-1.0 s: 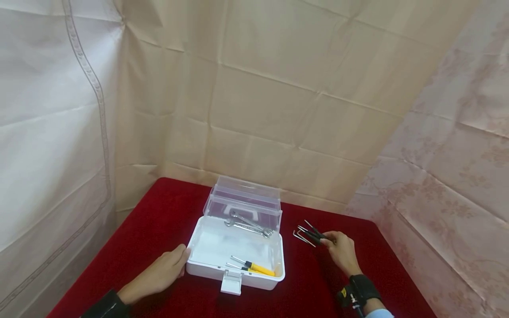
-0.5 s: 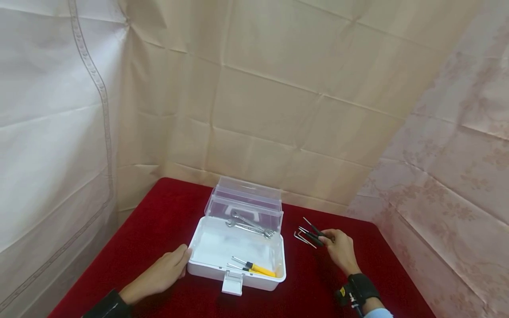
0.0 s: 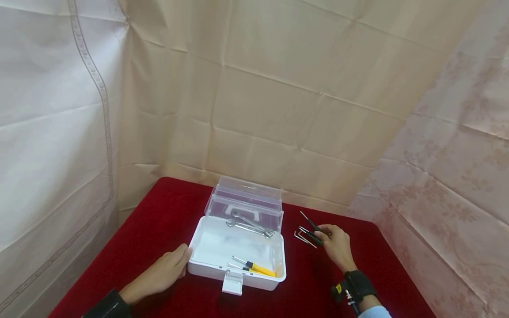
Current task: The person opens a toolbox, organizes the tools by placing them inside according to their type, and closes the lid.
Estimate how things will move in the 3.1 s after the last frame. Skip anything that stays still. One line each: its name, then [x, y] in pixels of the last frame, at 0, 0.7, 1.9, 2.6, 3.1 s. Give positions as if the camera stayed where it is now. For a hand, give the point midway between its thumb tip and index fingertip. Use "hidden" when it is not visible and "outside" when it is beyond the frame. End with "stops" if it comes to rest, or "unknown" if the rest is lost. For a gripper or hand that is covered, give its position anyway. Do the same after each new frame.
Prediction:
black-handled screwdriver: [312, 223] [308, 220] [295, 211] [286, 207] [281, 205]
right hand: [317, 230] [313, 227] [297, 216] [291, 212] [285, 209]

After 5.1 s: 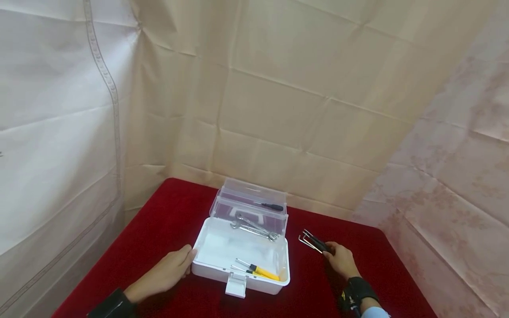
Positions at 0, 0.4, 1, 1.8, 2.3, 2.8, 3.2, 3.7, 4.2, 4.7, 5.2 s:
black-handled screwdriver: [319, 242] [318, 243] [326, 247] [329, 237] [329, 234] [328, 232] [327, 231] [326, 230] [324, 229] [322, 227] [320, 226]
right hand: [326, 249] [323, 252] [335, 257] [336, 246] [335, 241] [333, 240] [332, 238] [331, 237] [329, 235] [327, 233] [324, 231]

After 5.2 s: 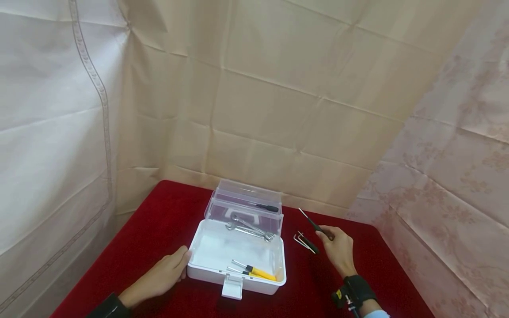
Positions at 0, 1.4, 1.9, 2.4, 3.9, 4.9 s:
black-handled screwdriver: [315, 225] [302, 216] [292, 214] [283, 211] [266, 209] [266, 209]
right hand: [319, 230] [306, 220] [297, 218] [289, 216] [314, 248] [320, 251]

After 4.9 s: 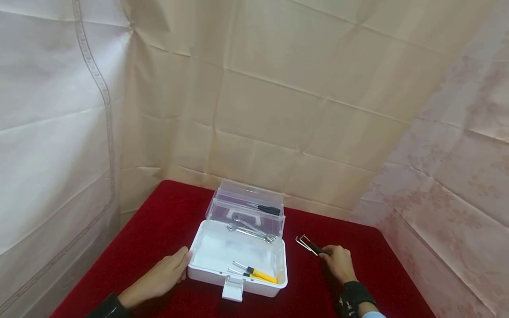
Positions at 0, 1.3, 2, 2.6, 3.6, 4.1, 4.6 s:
black-handled screwdriver: [314, 246] [322, 242] [324, 236] [322, 234] [320, 230] [318, 226] [313, 222]
right hand: [322, 254] [330, 247] [331, 241] [328, 239] [324, 234] [322, 230] [317, 226]

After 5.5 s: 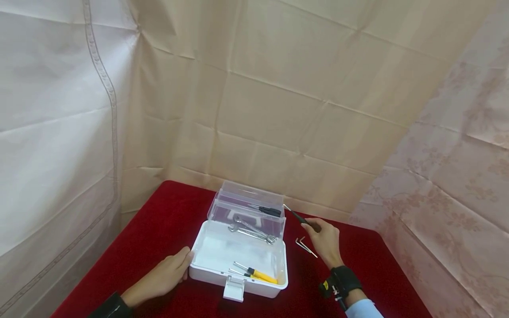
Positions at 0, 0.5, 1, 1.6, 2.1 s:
black-handled screwdriver: [301, 219] [293, 215] [283, 212] [276, 211] [269, 210]
right hand: [305, 223] [296, 219] [287, 216] [279, 215] [272, 213]

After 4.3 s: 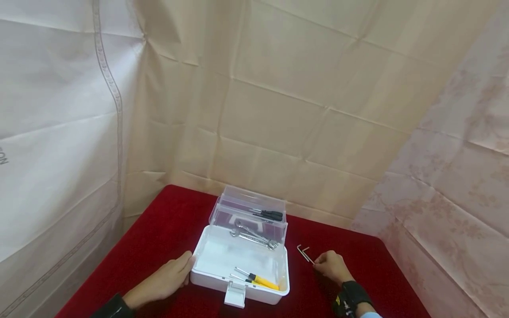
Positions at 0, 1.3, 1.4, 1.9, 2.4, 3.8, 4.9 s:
long silver hex key: [308, 256] [320, 238] [320, 237] [315, 231] [311, 227] [299, 216] [282, 207]
right hand: [317, 267] [330, 246] [329, 244] [324, 238] [319, 233] [307, 221] [291, 213]

